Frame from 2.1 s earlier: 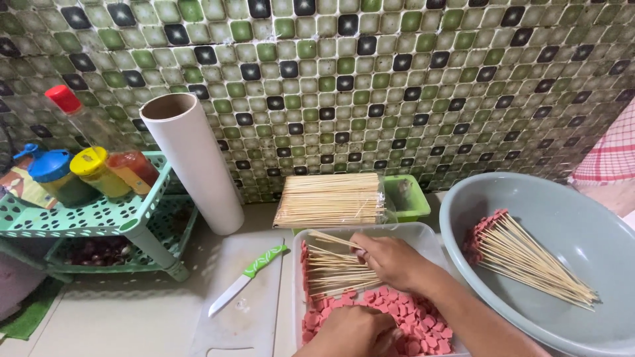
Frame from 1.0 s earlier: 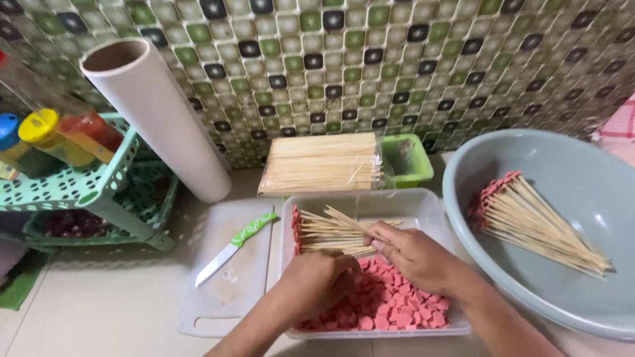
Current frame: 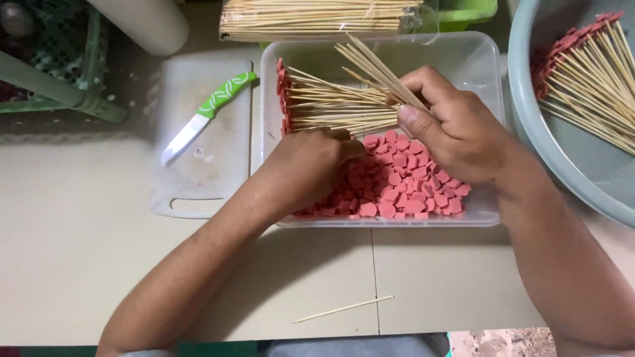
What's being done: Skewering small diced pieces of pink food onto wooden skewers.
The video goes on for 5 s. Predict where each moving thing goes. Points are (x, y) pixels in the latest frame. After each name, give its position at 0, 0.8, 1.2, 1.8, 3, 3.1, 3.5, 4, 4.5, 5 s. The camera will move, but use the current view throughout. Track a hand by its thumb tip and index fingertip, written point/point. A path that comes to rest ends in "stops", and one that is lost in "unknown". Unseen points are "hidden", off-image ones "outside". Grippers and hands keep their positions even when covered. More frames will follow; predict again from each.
bunch of wooden skewers: (393, 85) (385, 91) (390, 87) (414, 72) (394, 75) (393, 75) (392, 73) (391, 74) stops
diced pink food piece: hidden hidden hidden (365, 113) (335, 58) (334, 58) (335, 59) (339, 63) (338, 64) (333, 69)
left hand: (344, 159)/(358, 160) (332, 166)/(368, 160) (348, 173)/(363, 163) (357, 116)/(377, 99) (332, 71)/(329, 51) (334, 75)/(326, 51) (338, 76)/(331, 54) (340, 80)/(336, 56) (324, 68)/(332, 49) (329, 76)/(337, 59)
right hand: (402, 112)/(395, 103) (397, 117)/(387, 110) (399, 106)/(393, 118) (420, 92)/(398, 101) (408, 104)/(388, 99) (408, 103)/(387, 98) (409, 104)/(387, 99) (409, 106)/(389, 101) (407, 105)/(389, 102) (403, 105)/(385, 102)

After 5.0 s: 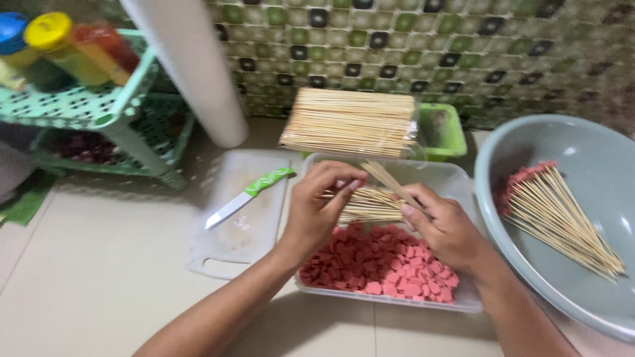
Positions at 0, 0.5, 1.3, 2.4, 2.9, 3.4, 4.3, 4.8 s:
bunch of wooden skewers: (393, 185) (402, 179) (348, 188) (345, 192) (351, 178) (394, 192) (427, 194) (433, 187)
left hand: (359, 183)/(365, 174) (406, 292)/(403, 283) (403, 279)/(386, 275) (391, 279)/(392, 273) (396, 282)/(389, 277) (390, 275)/(384, 273) (362, 262)/(376, 259) (370, 265)/(380, 258)
right hand: (404, 206)/(392, 203) (407, 201)/(395, 199) (362, 197)/(353, 196) (354, 200)/(350, 202) (366, 186)/(355, 182) (400, 208)/(395, 217) (426, 211)/(411, 207) (431, 207)/(416, 201)

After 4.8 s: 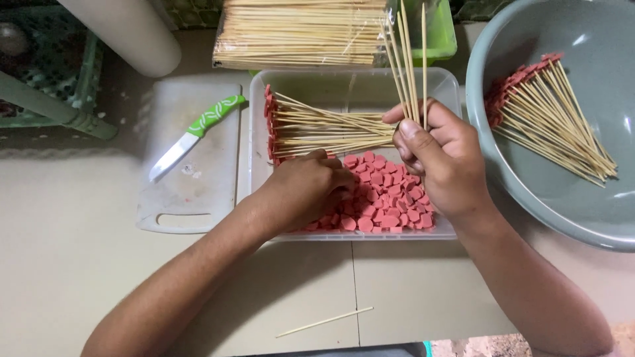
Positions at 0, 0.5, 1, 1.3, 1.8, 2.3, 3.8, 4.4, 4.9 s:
bunch of wooden skewers: (410, 94) (399, 103) (398, 107) (392, 112) (390, 114) (390, 114) (448, 106) (523, 77) (455, 88)
diced pink food piece: hidden (342, 126) (326, 87) (315, 82) (307, 81) (309, 82) (371, 176) (371, 153) (338, 105)
left hand: (341, 197)/(352, 188) (342, 137)/(348, 123) (326, 97)/(329, 81) (313, 95)/(314, 78) (307, 89)/(299, 59) (309, 92)/(301, 74) (370, 183)/(393, 111) (363, 164)/(376, 99) (339, 119)/(340, 94)
right hand: (407, 122)/(389, 116) (394, 130)/(382, 113) (390, 138)/(388, 127) (386, 140)/(379, 122) (386, 144)/(379, 125) (387, 145)/(381, 128) (405, 132)/(400, 120) (487, 88)/(477, 92) (435, 112)/(423, 100)

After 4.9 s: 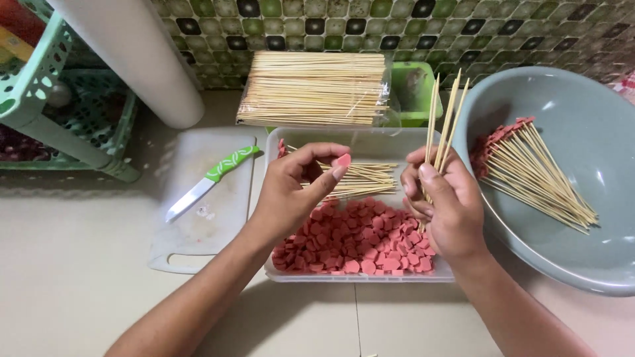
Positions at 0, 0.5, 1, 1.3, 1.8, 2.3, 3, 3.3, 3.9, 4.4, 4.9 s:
bunch of wooden skewers: (440, 149) (452, 147) (398, 168) (388, 170) (387, 173) (388, 171) (389, 172) (384, 173) (383, 173) (388, 172) (375, 159)
diced pink food piece: (342, 160) (347, 163) (322, 142) (319, 142) (320, 143) (324, 140) (328, 141) (320, 148) (322, 151) (329, 146) (316, 148)
left hand: (343, 172)/(344, 151) (348, 173)/(350, 155) (322, 153)/(321, 137) (321, 152)/(319, 135) (324, 151)/(322, 134) (320, 153)/(322, 131) (302, 153)/(316, 130) (309, 147)/(322, 135) (315, 149)/(329, 142) (282, 150)/(289, 127) (370, 257)/(370, 260)
right hand: (424, 167)/(414, 157) (440, 155)/(418, 153) (390, 185)/(385, 176) (383, 189)/(380, 182) (381, 188)/(377, 182) (383, 187)/(378, 181) (385, 189)/(381, 181) (384, 192)/(379, 186) (381, 191)/(376, 185) (385, 190)/(379, 185) (375, 182)/(367, 184)

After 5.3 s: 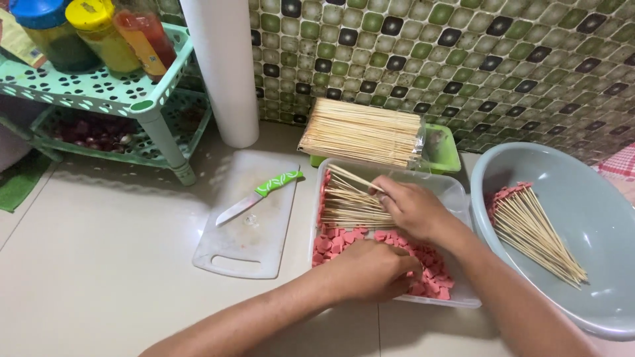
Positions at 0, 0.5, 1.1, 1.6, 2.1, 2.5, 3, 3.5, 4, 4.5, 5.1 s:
bunch of wooden skewers: (365, 183) (359, 189) (359, 190) (364, 183) (399, 172) (398, 190) (401, 200) (403, 199) (414, 196) (418, 196) (430, 198)
left hand: (412, 279)/(412, 275) (415, 280)/(407, 275) (410, 280)/(404, 277) (407, 277)/(407, 277) (405, 278)/(405, 271) (396, 273)/(403, 265) (392, 267)/(403, 265) (394, 284)/(404, 275) (381, 284)/(393, 279) (387, 261)/(392, 259) (385, 181)/(384, 165)
right hand: (382, 198)/(376, 198) (374, 201)/(366, 199) (374, 200)/(371, 202) (380, 194)/(370, 192) (414, 191)/(393, 175) (413, 209)/(392, 197) (416, 216)/(397, 212) (417, 216)/(399, 212) (420, 212)/(408, 192) (427, 211)/(414, 197) (425, 208)/(419, 199)

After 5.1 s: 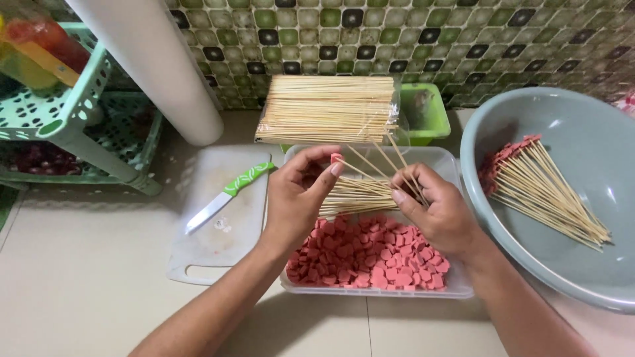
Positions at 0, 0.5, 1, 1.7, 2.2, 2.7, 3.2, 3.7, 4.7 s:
left hand: (340, 166)/(338, 146) (336, 162)/(332, 146) (336, 165)/(332, 147) (337, 167)/(333, 150) (335, 165)/(331, 149) (338, 167)/(334, 148) (336, 172)/(334, 141) (334, 170)/(337, 141) (324, 165)/(335, 158)

